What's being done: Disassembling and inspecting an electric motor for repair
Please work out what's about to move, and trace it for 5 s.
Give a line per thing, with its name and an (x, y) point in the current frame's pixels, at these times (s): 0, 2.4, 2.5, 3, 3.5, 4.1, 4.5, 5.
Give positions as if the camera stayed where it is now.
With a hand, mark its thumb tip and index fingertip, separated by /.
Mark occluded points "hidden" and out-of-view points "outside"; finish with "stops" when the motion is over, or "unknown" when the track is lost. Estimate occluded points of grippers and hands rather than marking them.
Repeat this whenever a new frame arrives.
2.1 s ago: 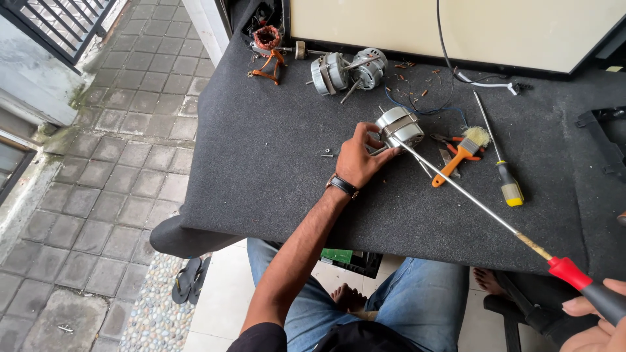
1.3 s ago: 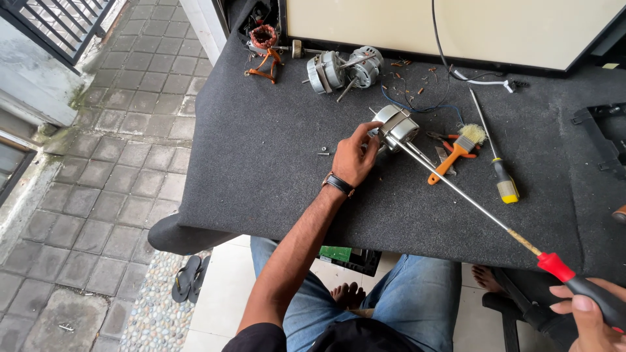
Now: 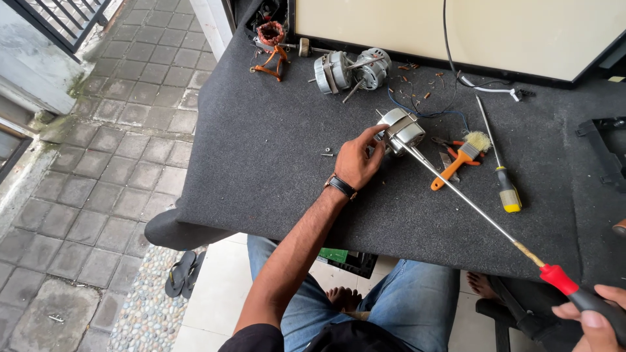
right hand: (600, 313)/(597, 289) (603, 312)/(600, 299) (607, 316)/(617, 289) (613, 312)/(603, 290) (598, 309)/(625, 279) (609, 303)/(619, 283) (614, 308)/outside (594, 305)/outside

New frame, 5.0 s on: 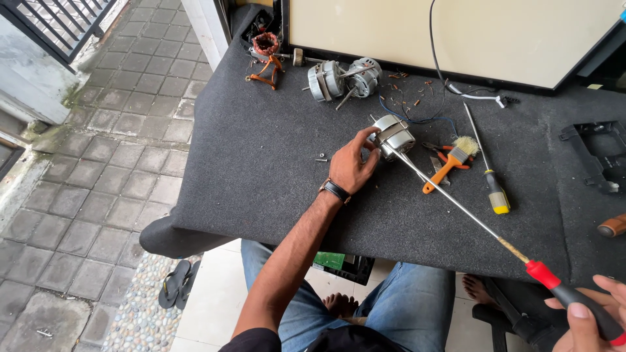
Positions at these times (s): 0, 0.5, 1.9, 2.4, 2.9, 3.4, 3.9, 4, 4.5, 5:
long screwdriver with red and black handle: (512, 248) (512, 247) (514, 245) (542, 252) (480, 204) (467, 206) stops
left hand: (376, 152)/(376, 127) (377, 151)/(378, 131) (376, 151)/(374, 135) (380, 152)/(378, 138) (386, 152)/(388, 140) (380, 147)/(389, 143) (397, 145)/(396, 139) (392, 143)/(390, 139) (364, 147)/(361, 144) (366, 143)/(366, 142)
right hand: (581, 301)/(611, 282) (582, 308)/(600, 279) (585, 305)/(601, 285) (619, 317)/(606, 310) (533, 262)/(544, 256) (516, 256)/(522, 251) (513, 255)/(518, 251) stops

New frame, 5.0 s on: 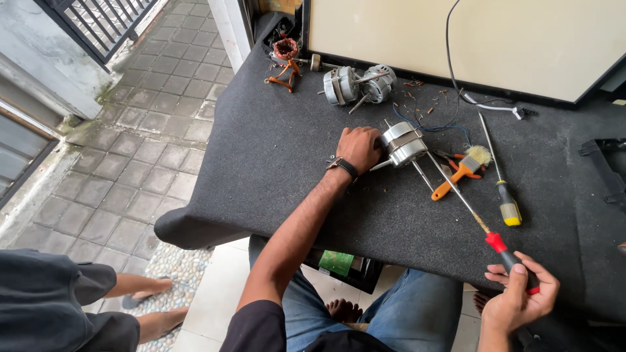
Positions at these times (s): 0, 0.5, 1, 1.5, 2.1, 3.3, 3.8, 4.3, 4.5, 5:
long screwdriver with red and black handle: (474, 215) (475, 216) (475, 214) (476, 217) (475, 215) (476, 202) (482, 204) stops
perforated silver motor end cap: (397, 132) (397, 132) (397, 132) (397, 132) (397, 132) (381, 136) (373, 138) stops
silver motor housing with rotor and shaft: (408, 152) (408, 152) (408, 152) (408, 152) (408, 152) (398, 147) (396, 143) (396, 142) (402, 143) (417, 147)
stator with copper windings: (402, 141) (402, 141) (402, 141) (402, 141) (402, 141) (388, 142) stops
left hand: (376, 146)/(377, 146) (366, 146)/(367, 148) (341, 154)/(338, 150) (342, 147)/(337, 149) (385, 148)/(379, 114) (400, 167)/(388, 125) (392, 162)/(380, 119) (391, 162)/(381, 122) stops
right hand: (520, 265)/(524, 261) (521, 266)/(525, 263) (520, 264)/(524, 262) (520, 265)/(524, 262) (520, 264)/(524, 262) (465, 221)/(473, 213) (397, 146)/(453, 135) (387, 147)/(429, 133) (393, 146)/(433, 133) (409, 150)/(443, 137)

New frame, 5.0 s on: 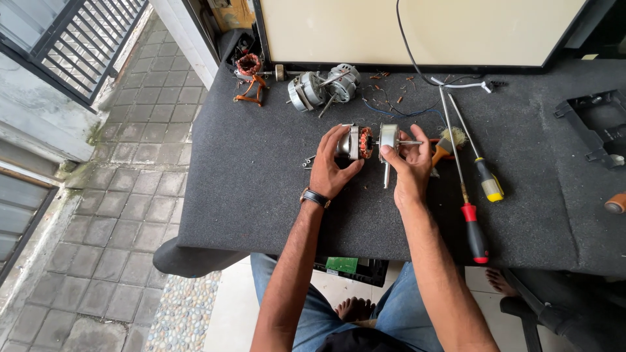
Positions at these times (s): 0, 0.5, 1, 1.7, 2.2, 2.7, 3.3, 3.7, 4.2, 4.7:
perforated silver motor end cap: (343, 142) (342, 142) (343, 141) (345, 142) (351, 150) (315, 147) (285, 149) (274, 160) stops
silver motor housing with rotor and shaft: (389, 141) (385, 141) (388, 140) (394, 141) (392, 144) (408, 141) (415, 140) (414, 141) (379, 152) (385, 143)
stator with copper windings: (358, 143) (357, 143) (358, 142) (360, 142) (367, 148) (376, 139) (387, 134) (385, 138) (351, 165) (328, 175)
left hand: (364, 161)/(349, 126) (361, 162)/(349, 127) (362, 161)/(349, 127) (357, 163)/(352, 127) (364, 167)/(349, 132) (319, 146)/(307, 123) (301, 154)/(279, 130) (330, 163)/(304, 139) (354, 174)/(329, 146) (351, 184)/(316, 156)
right hand: (380, 146)/(413, 126) (375, 149)/(411, 126) (381, 147)/(409, 127) (393, 141)/(407, 137) (409, 140)/(407, 141) (427, 136)/(417, 142) (439, 135)/(423, 135) (437, 133)/(421, 135) (394, 145)/(393, 139) (398, 140)/(400, 132)

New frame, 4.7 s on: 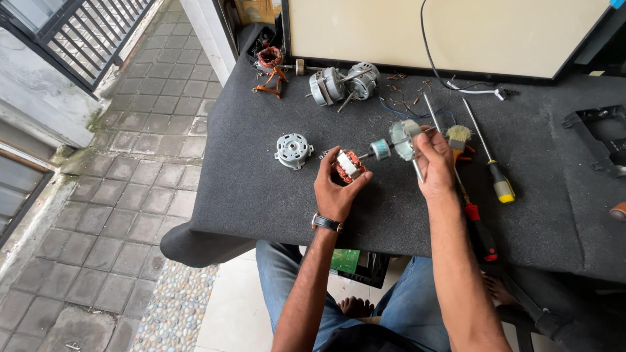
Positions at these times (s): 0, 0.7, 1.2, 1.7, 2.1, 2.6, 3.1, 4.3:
long screwdriver with red and black handle: (465, 193) (465, 193) (465, 193) (465, 193) (468, 169) (475, 176) (477, 182) (477, 185)
silver motor housing with rotor and shaft: (406, 139) (392, 119) stops
stator with copper windings: (348, 167) (341, 165) (352, 166) (362, 172) (360, 173) (361, 173) (362, 174) (371, 170)
flat metal blade: hidden hidden hidden (438, 161) (438, 161) (438, 161) (435, 163) (388, 139)
left hand: (372, 176)/(337, 148) (364, 169)/(327, 148) (373, 177)/(342, 146) (379, 187)/(353, 152) (379, 187)/(353, 152) (378, 187)/(354, 151) (380, 188)/(357, 152) (388, 188)/(366, 149)
right hand: (418, 137)/(420, 130) (398, 109)/(403, 102) (433, 139)/(445, 127) (464, 174)/(467, 164) (454, 172)/(456, 169) (438, 170)/(442, 164) (441, 169)/(441, 165) (383, 136)/(384, 142)

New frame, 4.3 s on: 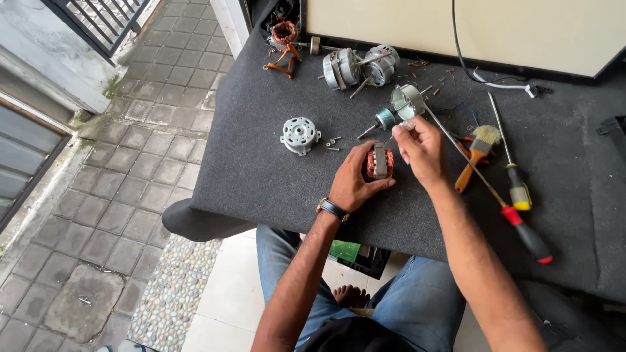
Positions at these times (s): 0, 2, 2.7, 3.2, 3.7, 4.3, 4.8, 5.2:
stator with copper windings: (379, 162) (385, 150) (388, 153) (381, 149) stops
flat metal blade: (401, 131) (409, 129) (417, 142) (404, 139) (400, 141) (393, 143) stops
left hand: (396, 183)/(377, 140) (392, 171)/(385, 129) (397, 169)/(388, 134) (394, 166)/(378, 127) stops
right hand: (396, 127)/(397, 133) (422, 131)/(414, 137) (414, 138)/(413, 146) (399, 136)/(399, 144) (398, 134)/(399, 142) (393, 137)/(395, 146) stops

